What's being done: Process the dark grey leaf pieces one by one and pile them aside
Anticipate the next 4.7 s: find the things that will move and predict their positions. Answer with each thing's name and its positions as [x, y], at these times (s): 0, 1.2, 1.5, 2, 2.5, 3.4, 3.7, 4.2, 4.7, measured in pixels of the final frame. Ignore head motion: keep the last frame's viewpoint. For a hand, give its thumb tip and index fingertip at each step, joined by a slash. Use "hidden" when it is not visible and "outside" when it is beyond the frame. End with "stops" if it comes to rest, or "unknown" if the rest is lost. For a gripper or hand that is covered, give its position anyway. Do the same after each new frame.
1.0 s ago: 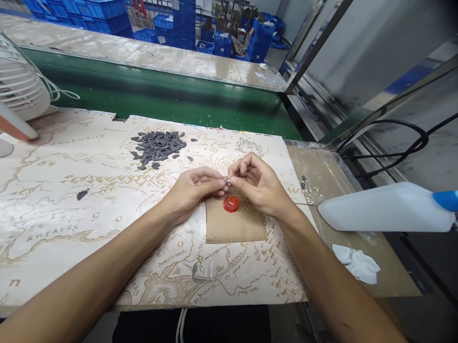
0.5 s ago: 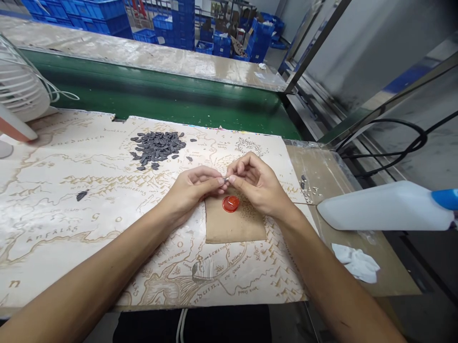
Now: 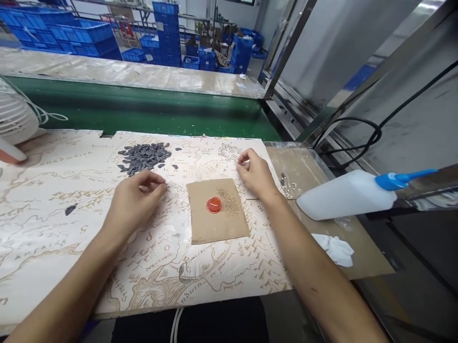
left hand: [166, 187]/[163, 186] [177, 168]/[178, 165] [177, 168]/[177, 169] [210, 176]/[208, 175] [214, 176]/[211, 180] [209, 178]/[205, 173] [209, 177]/[205, 173] [209, 177]/[205, 173] [213, 177]/[211, 177]
right hand: [240, 166]/[240, 163] [248, 165]/[248, 161] [245, 167]/[246, 163] [216, 172]/[227, 170] [214, 178]/[220, 178] [218, 196]/[231, 191] [222, 203]/[228, 198] [223, 190]/[231, 185] [217, 179]/[230, 171]

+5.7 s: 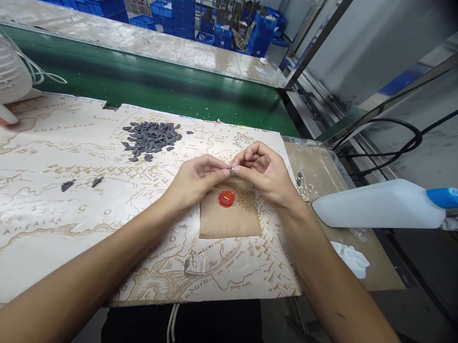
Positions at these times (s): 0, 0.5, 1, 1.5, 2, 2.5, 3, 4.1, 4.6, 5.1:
dark grey leaf piece: [230, 170] [231, 169] [230, 169] [231, 168] [184, 172] [144, 176] [111, 178] stops
left hand: [237, 171]/[230, 170] [237, 170]/[230, 169] [238, 171]/[230, 168] [238, 169]/[230, 167] [181, 164]/[178, 163] unknown
right hand: [228, 169]/[249, 161] [230, 166]/[248, 159] [229, 167]/[249, 160] [229, 165]/[250, 161] [270, 156]/[275, 152] [263, 167]/[264, 158] [260, 163]/[261, 159] [246, 152]/[261, 149] [230, 160]/[252, 158] [227, 170]/[250, 168]

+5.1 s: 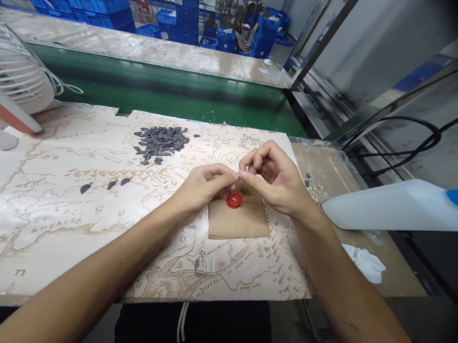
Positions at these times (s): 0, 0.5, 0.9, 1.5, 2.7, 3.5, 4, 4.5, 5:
dark grey leaf piece: hidden hidden hidden [218, 161] [234, 177] [233, 176] [180, 184] [143, 190] [143, 190]
left hand: [249, 174]/[238, 182] [236, 173]/[225, 168] [225, 161]/[217, 160] [223, 165]/[218, 159] [238, 179]/[236, 179] [239, 176]/[234, 174] [186, 170]/[185, 172] [132, 183]/[133, 181] [128, 175]/[127, 168]
right hand: [236, 172]/[259, 169] [245, 190]/[264, 186] [240, 196]/[256, 192] [246, 184]/[257, 177] [233, 179]/[255, 170] [231, 176]/[256, 173] [271, 147]/[273, 145] [250, 159]/[243, 162] [249, 164]/[242, 167]

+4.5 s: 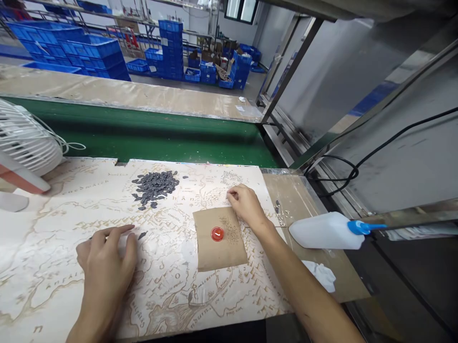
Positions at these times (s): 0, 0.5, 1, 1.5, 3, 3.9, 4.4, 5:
left hand: [132, 231]/[132, 226] [128, 224]/[126, 216] [123, 229]/[126, 227] [144, 227]/[141, 221] [218, 260]/[222, 264] [221, 258]/[221, 263] [157, 206]/[150, 203] [155, 213]/[159, 210]
right hand: [229, 195]/[224, 197] [229, 198]/[223, 202] [229, 201]/[227, 202] [232, 198]/[227, 198] [217, 267]/[230, 257] [221, 259]/[235, 262] [228, 236]/[236, 242] [231, 234]/[238, 238]

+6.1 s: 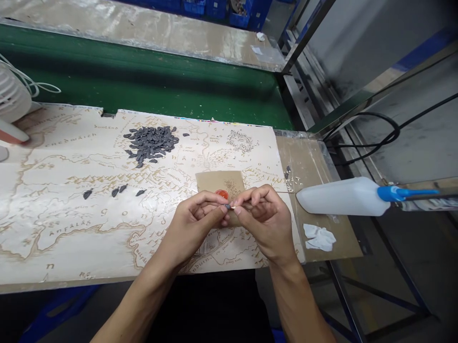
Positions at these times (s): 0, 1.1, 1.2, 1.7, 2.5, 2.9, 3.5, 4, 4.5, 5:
dark grey leaf piece: [228, 206] [225, 211] [223, 211] [215, 211] [131, 193] stops
left hand: [231, 206]/[228, 205] [228, 211]/[226, 209] [227, 211]/[225, 210] [222, 210]/[220, 209] [140, 187]/[139, 185] [201, 180]/[203, 179] [217, 183]/[219, 188] [153, 161]/[153, 157] [158, 166]/[160, 169] [203, 191]/[203, 190]
right hand: [233, 206]/[253, 206] [227, 210]/[247, 211] [226, 211]/[246, 212] [220, 212]/[240, 212] [237, 159]/[237, 155] [224, 166]/[238, 164] [219, 183]/[237, 187] [233, 191]/[241, 197] [231, 197]/[234, 204] [240, 201]/[244, 205]

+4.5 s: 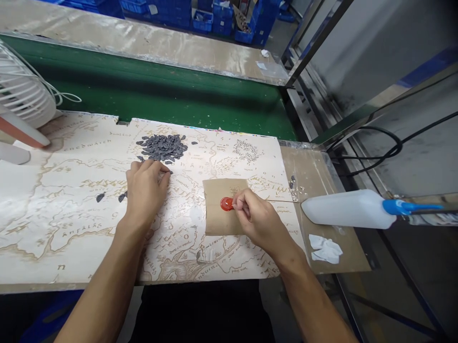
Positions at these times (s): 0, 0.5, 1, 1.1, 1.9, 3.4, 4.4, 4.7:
dark grey leaf piece: hidden [213, 196] [244, 212] [244, 212] [244, 213] hidden [139, 202] [139, 202]
left hand: [167, 172]/[169, 175] [211, 198]/[211, 197] [241, 211]/[238, 210] [241, 211]/[239, 210] [241, 213]/[239, 212] [173, 188]/[170, 183] [237, 186]/[237, 194] [235, 194]/[233, 201]
right hand: [238, 205]/[241, 212] [246, 209]/[251, 214] [245, 210]/[260, 217] [245, 210]/[260, 217] [242, 211]/[260, 220] [236, 167]/[235, 164] [237, 185]/[254, 184] [231, 193]/[249, 192]

